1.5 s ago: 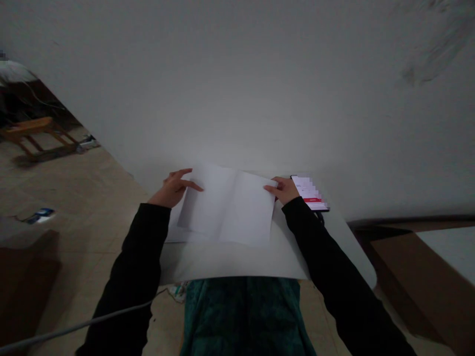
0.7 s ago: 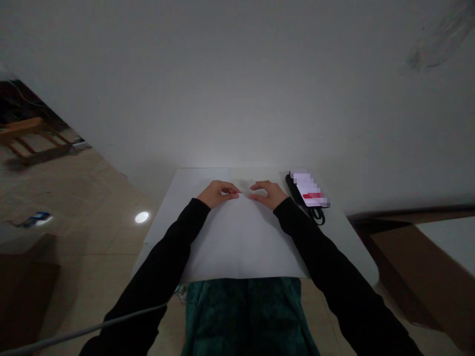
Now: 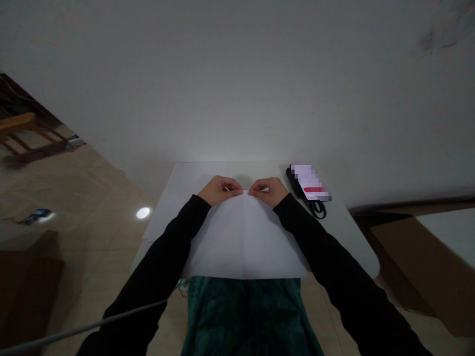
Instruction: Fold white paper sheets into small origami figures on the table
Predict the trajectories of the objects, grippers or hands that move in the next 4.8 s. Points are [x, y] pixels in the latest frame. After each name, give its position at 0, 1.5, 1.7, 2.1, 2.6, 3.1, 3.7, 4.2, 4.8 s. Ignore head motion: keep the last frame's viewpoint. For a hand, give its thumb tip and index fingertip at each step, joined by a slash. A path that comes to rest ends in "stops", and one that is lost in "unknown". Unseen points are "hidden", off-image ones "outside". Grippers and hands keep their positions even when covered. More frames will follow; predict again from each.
white paper sheet: [244, 233] [243, 231] [243, 230] [244, 229] [242, 225] [241, 214] [238, 193] [246, 192] [243, 189]
left hand: [243, 193]/[242, 193] [243, 195]/[240, 193] [242, 194]/[239, 192] [236, 195]/[234, 192] [231, 191]/[227, 188] [217, 188]/[213, 189] [204, 168]/[195, 160] [218, 176]/[212, 177] [208, 168]/[204, 171]
right hand: [248, 192]/[250, 194] [249, 189]/[252, 192] [249, 189]/[252, 190] [256, 193]/[258, 195] [261, 192]/[262, 192] [267, 183]/[271, 183] [267, 174]/[268, 172] [278, 165]/[280, 166] [275, 167]/[273, 169]

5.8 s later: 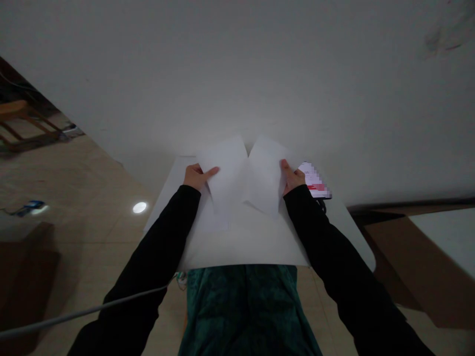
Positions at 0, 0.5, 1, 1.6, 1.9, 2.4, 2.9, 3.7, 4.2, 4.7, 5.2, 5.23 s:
white paper sheet: [247, 178] [242, 172] [244, 169] [243, 169] [243, 169] [243, 169] [243, 169] [249, 166] [236, 166] [247, 160] stops
left hand: [217, 168]/[211, 169] [208, 160]/[204, 168] [206, 161]/[204, 168] [206, 160]/[204, 167] [206, 160]/[203, 168] [205, 160]/[203, 167] [205, 160]/[203, 168] [215, 168]/[208, 168] [204, 159]/[202, 163] stops
right hand: [282, 160]/[282, 163] [271, 164]/[273, 170] [281, 160]/[283, 168] [282, 160]/[283, 167] [282, 160]/[282, 164] [282, 160]/[283, 167] [282, 160]/[282, 163] [294, 156]/[295, 171] [263, 173]/[266, 171] [283, 161]/[290, 175] [286, 159]/[293, 173] [286, 159]/[293, 173]

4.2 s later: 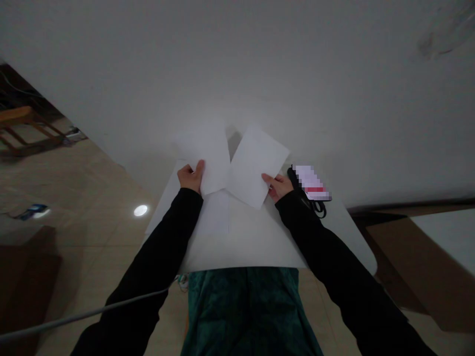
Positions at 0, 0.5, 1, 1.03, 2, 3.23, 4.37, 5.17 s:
white paper sheet: [236, 168] [247, 162] [246, 161] [246, 161] [284, 148] [272, 149] [235, 173] [250, 174]
white paper half sheet: hidden hidden hidden hidden [206, 150] [200, 183] stops
left hand: [205, 162]/[203, 166] [205, 162]/[204, 168] [204, 162]/[203, 166] [204, 162]/[203, 165] [193, 157]/[193, 166] [219, 167]/[220, 160] [208, 163]/[223, 166] [242, 175]/[240, 173]
right hand: [263, 175]/[266, 173] [283, 163]/[290, 177] [285, 161]/[293, 175] [286, 161]/[293, 175] [301, 157]/[302, 172] [291, 161]/[291, 175] [262, 190]/[247, 167] [245, 185]/[259, 165]

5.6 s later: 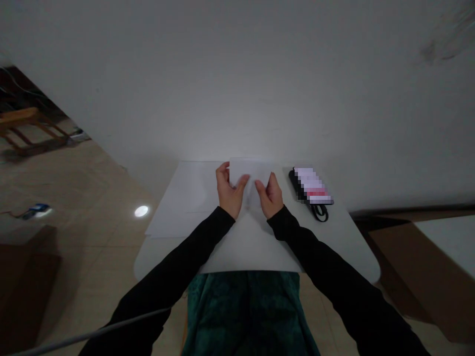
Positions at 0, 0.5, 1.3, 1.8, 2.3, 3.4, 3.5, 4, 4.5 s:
white paper sheet: [250, 176] [259, 177] [261, 174] [258, 172] [257, 176] [258, 181] [256, 179] [255, 177] [251, 173]
left hand: [248, 175]/[234, 165] [252, 174]/[249, 177] [253, 174]/[253, 174] [250, 174]/[250, 173] [248, 174]/[247, 174] [247, 176]/[246, 175] [245, 175]/[244, 174] [243, 173]/[242, 172] [239, 170]/[237, 168]
right hand: [258, 183]/[258, 172] [254, 181]/[257, 180] [252, 181]/[256, 180] [250, 183]/[252, 181] [257, 178]/[257, 176] [275, 166]/[273, 171] [265, 171]/[266, 173] [260, 177]/[261, 182] [254, 180]/[256, 188]

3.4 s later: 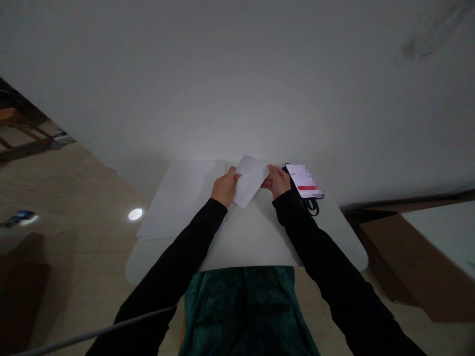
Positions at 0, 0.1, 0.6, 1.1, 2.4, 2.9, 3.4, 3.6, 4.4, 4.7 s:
white paper sheet: [249, 179] [248, 177] [247, 175] [242, 171] [244, 159] [247, 178] [248, 181] [248, 182] [244, 172] [257, 166]
left hand: [239, 175]/[238, 174] [236, 173]/[236, 172] [235, 172]/[234, 170] [230, 169]/[229, 167] [227, 169]/[213, 157] [242, 180]/[244, 179] [247, 181]/[246, 183] [243, 178]/[242, 180] [227, 169]/[229, 170] [214, 158]/[220, 160]
right hand: [265, 163]/[264, 169] [256, 169]/[257, 171] [252, 175]/[253, 180] [245, 178]/[247, 186] [262, 170]/[259, 172] [253, 176]/[252, 178] [252, 180]/[252, 181] [258, 176]/[258, 176] [261, 172]/[258, 172] [282, 159]/[281, 160]

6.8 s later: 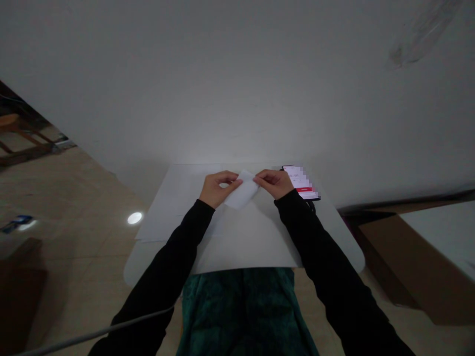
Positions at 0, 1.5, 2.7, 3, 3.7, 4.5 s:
white paper sheet: [242, 190] [256, 196] [258, 194] [256, 195] [242, 189] [241, 188]
left hand: [242, 182]/[242, 181] [250, 183]/[248, 181] [249, 184]/[249, 180] [248, 180]/[247, 183] [230, 171]/[229, 175] [229, 172]/[229, 175]

